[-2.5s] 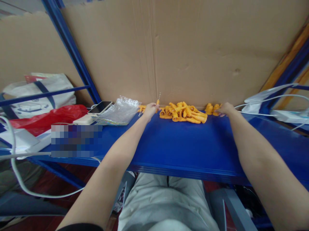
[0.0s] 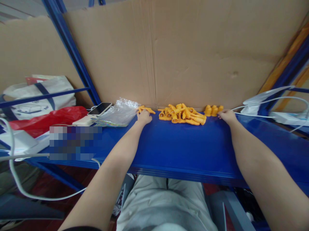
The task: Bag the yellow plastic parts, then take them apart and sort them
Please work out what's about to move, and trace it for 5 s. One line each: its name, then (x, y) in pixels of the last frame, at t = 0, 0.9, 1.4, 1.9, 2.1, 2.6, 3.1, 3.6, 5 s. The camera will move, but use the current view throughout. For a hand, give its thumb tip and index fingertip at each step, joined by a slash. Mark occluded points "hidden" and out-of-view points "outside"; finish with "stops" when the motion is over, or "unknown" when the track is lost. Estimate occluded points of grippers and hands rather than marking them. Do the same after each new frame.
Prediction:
yellow T-handle corkscrew: hidden hidden (183, 101) (166, 103) (167, 104) (167, 107) (167, 110) (168, 113) (164, 112)
yellow plastic corkscrew sleeve: hidden (192, 109) (187, 94) (172, 99) (173, 102) (176, 109) (177, 108) (174, 107) (172, 104)
left hand: (149, 116)/(151, 116) (156, 109)/(158, 112) (163, 107)/(166, 100) (164, 105)/(168, 100) (164, 106)/(168, 102) (171, 113)/(172, 114) (174, 112)/(172, 115) (174, 110)/(168, 115) (172, 105)/(173, 109)
right hand: (218, 113)/(217, 116) (192, 111)/(191, 113) (189, 93)/(186, 93) (170, 96)/(173, 98) (172, 94)/(173, 101) (174, 112)/(175, 113) (175, 112)/(174, 108) (174, 111)/(171, 108) (174, 102)/(169, 103)

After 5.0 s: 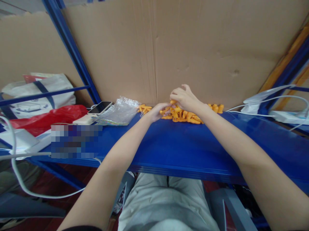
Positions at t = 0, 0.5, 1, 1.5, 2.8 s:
yellow plastic corkscrew sleeve: (172, 103) (172, 103) (177, 107) (178, 105) (181, 105)
right hand: (174, 101)/(169, 101) (173, 104)/(170, 102) (175, 111)/(173, 108) (176, 109)/(175, 106) (178, 111)/(175, 109)

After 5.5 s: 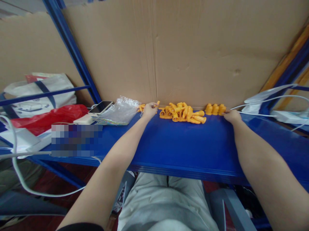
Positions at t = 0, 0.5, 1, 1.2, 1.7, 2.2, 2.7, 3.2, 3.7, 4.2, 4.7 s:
yellow T-handle corkscrew: hidden hidden hidden hidden hidden hidden (172, 105) (181, 96) (173, 98) (172, 104) (174, 110)
yellow plastic corkscrew sleeve: hidden hidden hidden hidden hidden hidden (177, 111) (188, 96) (183, 98) (180, 103) (182, 107)
left hand: (157, 107)/(159, 106) (156, 118)/(157, 114) (155, 117)/(154, 113) (156, 115)/(155, 113) (164, 114)/(168, 109) (162, 114)/(163, 117) (160, 115)/(160, 116) (158, 115)/(157, 114) (167, 107)/(170, 98) (170, 106)/(173, 104) (176, 111)/(173, 113)
right hand: (222, 114)/(222, 114) (221, 114)/(220, 115) (221, 111)/(220, 114) (216, 107)/(215, 111) (198, 88)/(197, 95) (173, 112)/(171, 109) (173, 116)/(174, 113) (178, 100)/(181, 101) (176, 100)/(176, 101) (182, 108)/(173, 104) (178, 111)/(177, 111)

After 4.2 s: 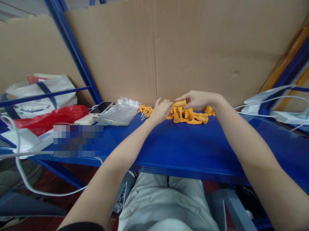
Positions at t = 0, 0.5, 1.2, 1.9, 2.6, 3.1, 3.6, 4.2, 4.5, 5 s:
yellow T-handle corkscrew: (172, 105) (174, 110) (170, 108) (173, 111) (165, 108) (158, 105) (159, 105) (158, 105) (150, 102) (153, 108)
yellow plastic corkscrew sleeve: (181, 103) (182, 107) (178, 104) (180, 106) (194, 91) (214, 107) (213, 116) (211, 114) stops
left hand: (170, 107)/(173, 105) (176, 112)/(174, 113) (174, 107)/(170, 111) (178, 108)/(175, 113) (170, 101)/(169, 106) (162, 97)/(161, 103) (161, 98)/(161, 104) (162, 98)/(160, 103) (153, 100)/(152, 104) (152, 114)/(157, 113)
right hand: (182, 108)/(173, 105) (178, 111)/(177, 112) (177, 107)/(173, 104) (181, 109)/(178, 108) (191, 92)/(190, 89) (211, 107)/(213, 106) (212, 113)/(215, 115) (207, 111)/(211, 114) stops

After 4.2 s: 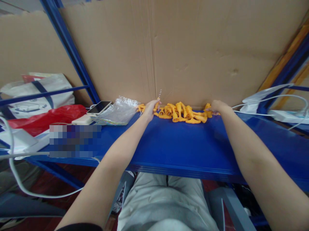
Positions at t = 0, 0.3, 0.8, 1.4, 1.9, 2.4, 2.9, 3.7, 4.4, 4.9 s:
yellow T-handle corkscrew: (157, 104) (148, 102) (152, 107) (152, 107) hidden hidden hidden hidden hidden hidden
yellow T-handle corkscrew: hidden hidden hidden hidden hidden hidden hidden (160, 80) (169, 103) (170, 105)
yellow plastic corkscrew sleeve: hidden hidden hidden hidden hidden (161, 112) (165, 101) (172, 90) (178, 101) (178, 101)
left hand: (161, 97)/(159, 102) (151, 100)/(151, 103) (151, 114)/(156, 112) (151, 113)/(152, 112) (157, 113)/(159, 112) (161, 116)/(162, 115) (162, 107)/(167, 100) (170, 109)/(179, 96) (168, 105)/(170, 104) (170, 106)/(170, 107)
right hand: (206, 110)/(210, 113) (206, 110)/(209, 113) (205, 110)/(209, 113) (206, 110)/(209, 113) (206, 110)/(209, 113) (205, 111)/(210, 113) (193, 100)/(199, 104) (168, 90)/(170, 92) (175, 105)/(176, 105) (175, 104)/(175, 103)

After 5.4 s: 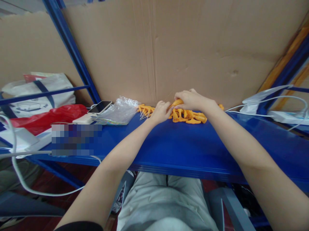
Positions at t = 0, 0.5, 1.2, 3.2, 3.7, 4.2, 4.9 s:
yellow T-handle corkscrew: (170, 108) (171, 109) (166, 110) (157, 109) (154, 107) stops
yellow plastic corkscrew sleeve: (178, 103) (181, 105) (219, 112) hidden (216, 113) (216, 113) hidden
left hand: (172, 107)/(170, 110) (173, 109)/(170, 113) (167, 111)/(166, 112) (156, 115)/(157, 115) (157, 117)/(157, 113) (156, 115)/(156, 114) (168, 120)/(168, 116)
right hand: (176, 105)/(174, 102) (183, 107)/(178, 104) (215, 110)/(217, 109) unknown

